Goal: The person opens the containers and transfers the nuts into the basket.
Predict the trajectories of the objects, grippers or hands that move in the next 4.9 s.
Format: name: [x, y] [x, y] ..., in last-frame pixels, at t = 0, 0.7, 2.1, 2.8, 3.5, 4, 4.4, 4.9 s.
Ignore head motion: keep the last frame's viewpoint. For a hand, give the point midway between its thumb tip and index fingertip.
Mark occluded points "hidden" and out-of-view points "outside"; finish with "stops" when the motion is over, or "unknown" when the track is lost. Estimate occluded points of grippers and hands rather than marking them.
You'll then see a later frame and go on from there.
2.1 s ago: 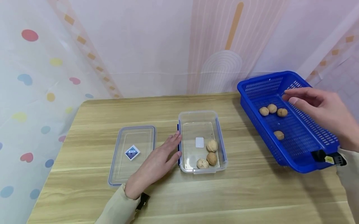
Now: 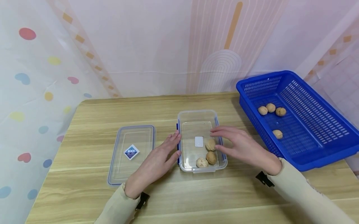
large light tan walnut: [210, 145] [210, 145] [206, 145] [205, 145] [212, 138] [223, 134] [236, 131] [258, 126]
right hand: [204, 141] [202, 142] [198, 143] [197, 143] [205, 139] [216, 134] [229, 130] [251, 127]

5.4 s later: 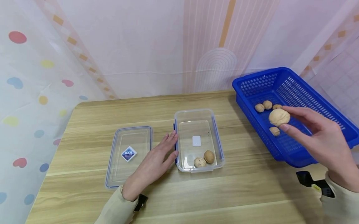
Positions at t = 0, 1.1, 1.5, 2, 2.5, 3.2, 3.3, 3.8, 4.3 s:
large light tan walnut: [279, 118] [312, 114] [304, 118] [295, 121] [291, 125] [288, 127] [288, 127] [286, 130] [286, 130]
right hand: [272, 117] [304, 112] [296, 117] [284, 119] [280, 123] [278, 125] [278, 126] [280, 126] [286, 117]

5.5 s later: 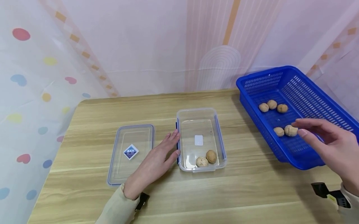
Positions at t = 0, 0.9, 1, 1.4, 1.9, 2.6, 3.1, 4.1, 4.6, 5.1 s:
right hand: [287, 126] [246, 142] [241, 143] [224, 147] [207, 147] [196, 150] [193, 154] [194, 160] [194, 162] [192, 159]

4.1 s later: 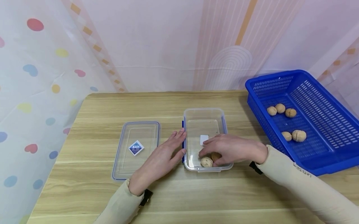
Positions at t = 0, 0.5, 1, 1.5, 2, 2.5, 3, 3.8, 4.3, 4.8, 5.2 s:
pale speckled walnut: [206, 162] [206, 162] [205, 159] [206, 155] [207, 152] [213, 147] [223, 142] [258, 139] [284, 136] [306, 134] [320, 131]
right hand: [199, 160] [199, 162] [197, 158] [198, 155] [199, 151] [205, 146] [216, 142] [248, 140] [273, 135] [295, 132] [310, 127]

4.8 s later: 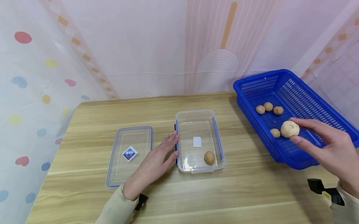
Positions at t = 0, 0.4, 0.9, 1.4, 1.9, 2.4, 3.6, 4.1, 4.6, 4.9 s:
pale speckled walnut: [290, 129] [303, 126] [311, 122] [311, 121] [307, 122] [302, 123] [297, 128] stops
right hand: [281, 128] [294, 123] [303, 119] [302, 118] [299, 120] [294, 122] [288, 127] [288, 128] [288, 128] [293, 123]

